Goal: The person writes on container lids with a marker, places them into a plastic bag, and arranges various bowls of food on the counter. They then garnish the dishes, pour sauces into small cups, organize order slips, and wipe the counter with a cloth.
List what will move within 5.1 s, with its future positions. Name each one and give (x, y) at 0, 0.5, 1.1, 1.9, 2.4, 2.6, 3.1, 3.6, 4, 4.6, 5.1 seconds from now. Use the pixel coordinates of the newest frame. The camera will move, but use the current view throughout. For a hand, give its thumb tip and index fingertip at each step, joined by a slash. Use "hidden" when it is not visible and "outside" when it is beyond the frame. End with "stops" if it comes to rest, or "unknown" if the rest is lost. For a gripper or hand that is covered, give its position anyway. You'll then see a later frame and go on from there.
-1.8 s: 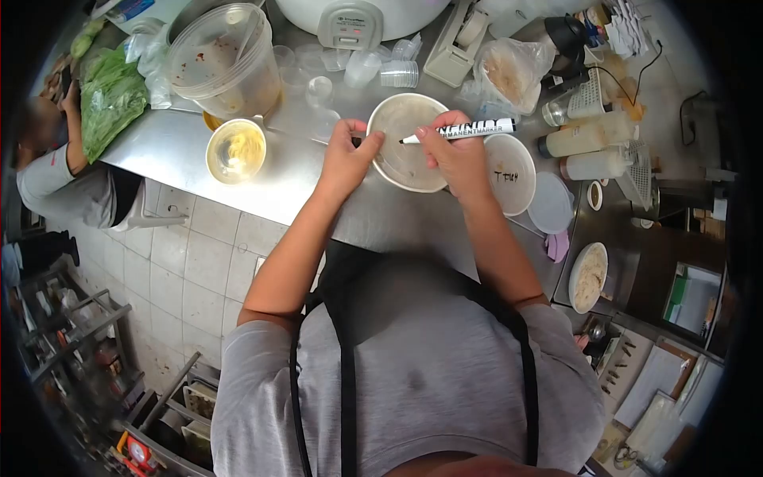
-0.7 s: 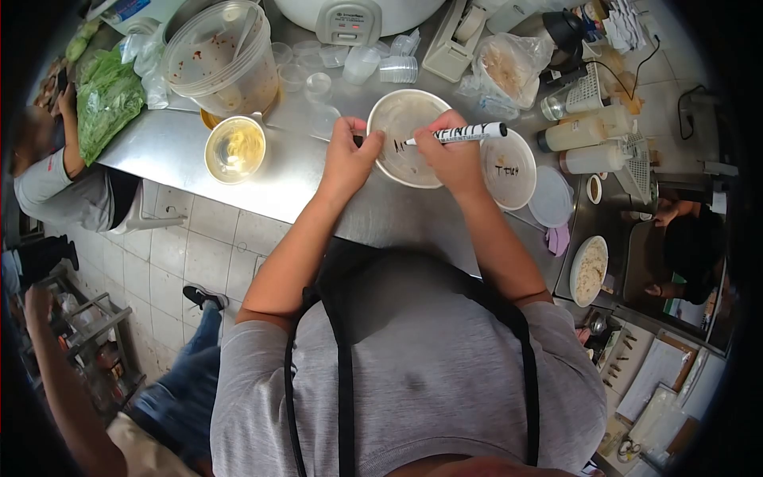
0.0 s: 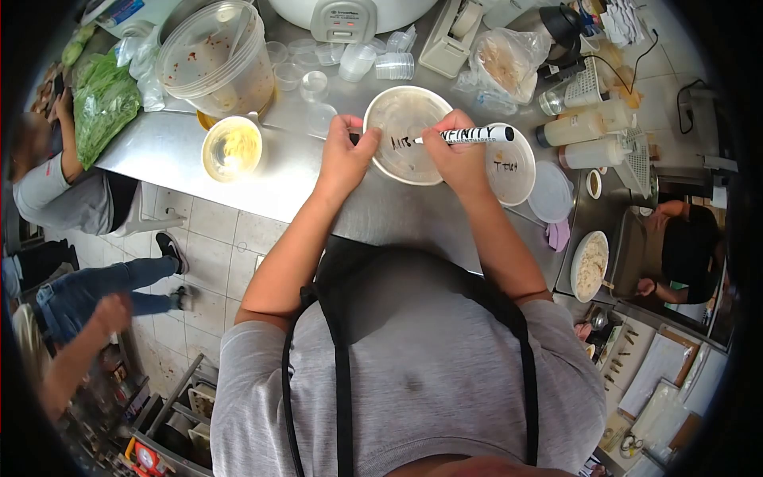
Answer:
white marker with black lettering: (467, 136) (473, 141) (475, 142) (489, 88) (533, 8) outside hidden hidden hidden hidden hidden
clear plastic bag: hidden hidden hidden hidden hidden hidden outside outside outside (401, 173) (317, 170)
left hand: (375, 131)/(364, 126) (379, 131)/(363, 125) (378, 130)/(363, 124) (439, 117)/(437, 66) (460, 69)/(444, 17) (411, 93)/(395, 54) (371, 122)/(351, 91) (373, 121)/(353, 93) unknown
right hand: (425, 132)/(436, 138) (435, 133)/(446, 140) (438, 133)/(449, 141) (427, 106)/(442, 101) outside/(508, 5) outside outside unknown

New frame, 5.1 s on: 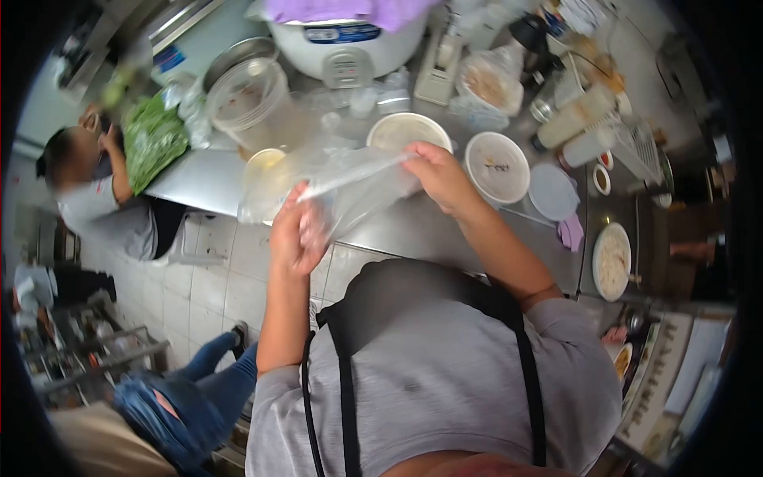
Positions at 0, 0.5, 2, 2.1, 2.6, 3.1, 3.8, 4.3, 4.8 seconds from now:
large white lidded paper container: (408, 141) (408, 141) (408, 141) (412, 151) (418, 140) (397, 203) (404, 168) stops
clear plastic bag: (334, 185) (376, 219) (426, 224) (426, 226) (389, 215) (367, 188) (403, 182) (403, 176) (405, 145)
left hand: (308, 204)/(311, 200) (331, 210)/(335, 198) (406, 241)/(401, 212) (406, 237)/(401, 213) (396, 181)/(399, 175) (380, 145)/(381, 154) (369, 173)/(368, 172) (336, 157)/(339, 174) (297, 112)/(298, 127)
right hand: (404, 159)/(398, 154) (438, 201)/(433, 211) (432, 178)/(436, 146) (435, 179)/(438, 144) (456, 180)/(452, 127) (430, 222)/(424, 181) (443, 170)/(448, 165) (464, 169)/(466, 186) (510, 113)/(508, 121)

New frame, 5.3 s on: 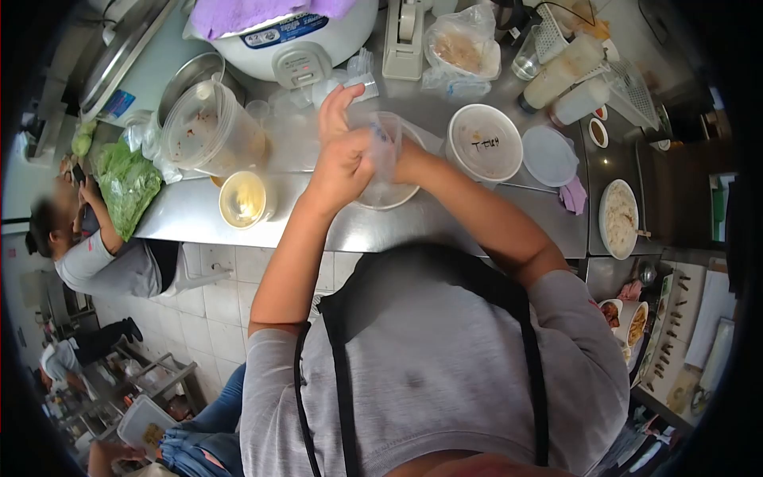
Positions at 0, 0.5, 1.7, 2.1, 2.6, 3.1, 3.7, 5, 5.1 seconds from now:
large white lidded paper container: (384, 163) (384, 163) (384, 163) (384, 163) (481, 50) (359, 74) (387, 176) stops
clear plastic bag: (381, 153) (401, 160) (391, 180) (412, 174) (605, 74) (373, 78) (393, 174) (388, 177) (386, 177)
left hand: (389, 159)/(381, 121) (403, 156)/(386, 126) (397, 166)/(401, 148) (387, 146)/(395, 132) unknown
right hand: (353, 174)/(341, 141) (358, 172)/(359, 149) (400, 154)/(395, 144) (472, 136)/(473, 132) unknown

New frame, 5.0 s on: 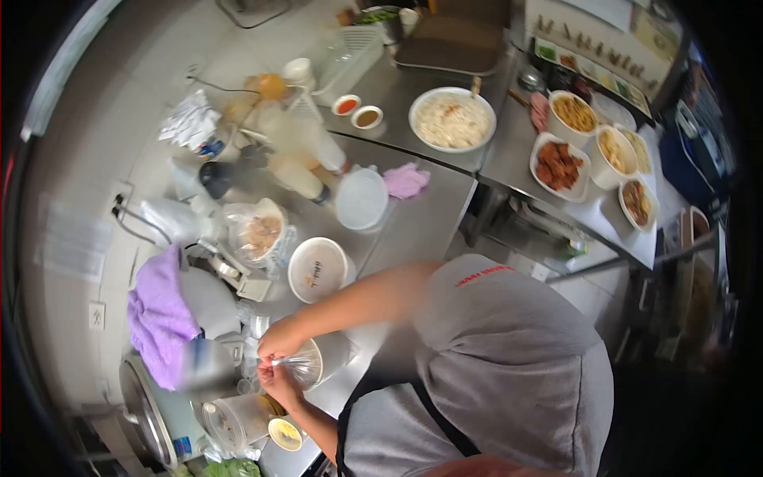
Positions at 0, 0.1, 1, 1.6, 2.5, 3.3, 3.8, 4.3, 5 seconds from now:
clear plastic bag: (300, 363) (302, 362) (306, 364) (349, 357) stops
square white bowl of fried rice: (639, 151) (639, 151) (639, 151) (639, 151) (631, 154) (704, 220) hidden hidden hidden
square white bowl of brown stew with egg: (637, 204) (637, 204) (637, 204) (637, 204) (637, 204) (644, 220) (646, 220) (649, 224) (652, 223)
left hand: (275, 359)/(272, 360) (275, 358)/(270, 360) (281, 356)/(277, 359) (303, 352)/(254, 354) (603, 213)/(600, 210) (637, 211)/(628, 217) (639, 219)/(632, 216) (639, 219)/(633, 222) unknown
right hand: (278, 362)/(273, 362) (276, 360)/(272, 359) (279, 363)/(279, 356) (567, 175)/(562, 170) (647, 175)/(642, 165) (707, 244)/(706, 240) unknown

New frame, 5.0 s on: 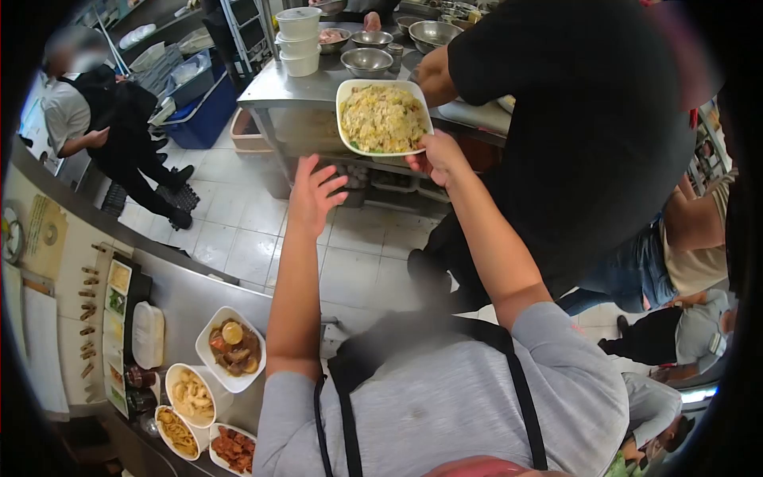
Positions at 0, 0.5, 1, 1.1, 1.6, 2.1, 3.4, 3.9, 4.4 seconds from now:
square white bowl of fried rice: (383, 118) (377, 118) (378, 120) (378, 120) (383, 118) (407, 120) (197, 313) (164, 326) (167, 338)
round white bowl of fried rice: (463, 84) (463, 84) (485, 132) (485, 137) (452, 175) (441, 193) (438, 145) (465, 122) (416, 164)
left hand: (307, 165)/(315, 159) (355, 136)/(353, 119) (358, 139)/(361, 124) (357, 138)/(360, 123) (368, 132)/(378, 121) (395, 129)/(400, 119) (204, 345)/(194, 324) (174, 329)/(172, 342) (195, 336)/(187, 329)
right hand: (419, 143)/(409, 137) (407, 135)/(405, 133) (478, 154)/(470, 152) (475, 155)/(467, 152) (446, 212)/(439, 207) (406, 219)/(396, 214) (305, 177)/(295, 195) (449, 144)/(440, 141) (414, 208)/(410, 201)

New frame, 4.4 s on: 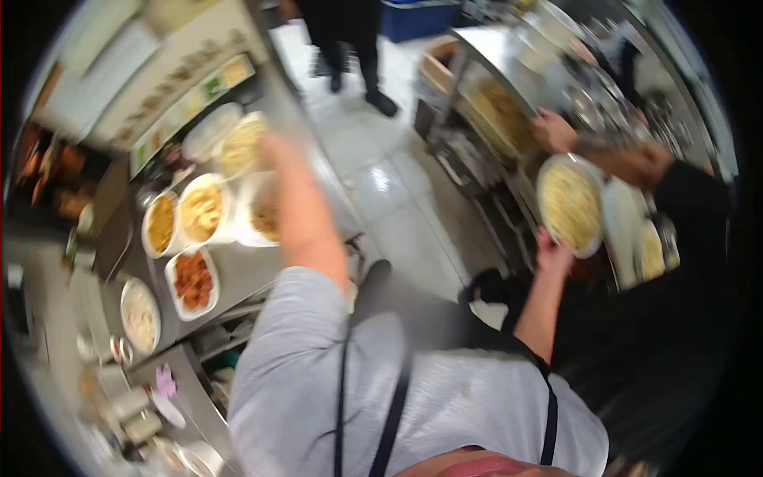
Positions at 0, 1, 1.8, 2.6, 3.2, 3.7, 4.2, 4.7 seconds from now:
round white bowl of fried rice: (570, 205) (279, 336) (95, 341) (96, 310) (105, 297) (98, 300) stops
round bowl of pale noodles with clothespin: (141, 316) (141, 316) (138, 311) (123, 271) (119, 266) stops
left hand: (274, 164)/(271, 152) (226, 332)/(248, 314) (104, 365)/(104, 352) (104, 331)/(111, 330) (116, 314)/(121, 309) (97, 342)/(102, 341) (130, 371)/(131, 364) (131, 378)/(137, 367)
right hand: (557, 235)/(555, 226) (359, 328)/(336, 286) (139, 295)/(148, 296) (131, 258)/(138, 262) (127, 252)/(135, 254) (105, 308)/(110, 307) (183, 393)/(184, 392) (199, 359)/(203, 356)

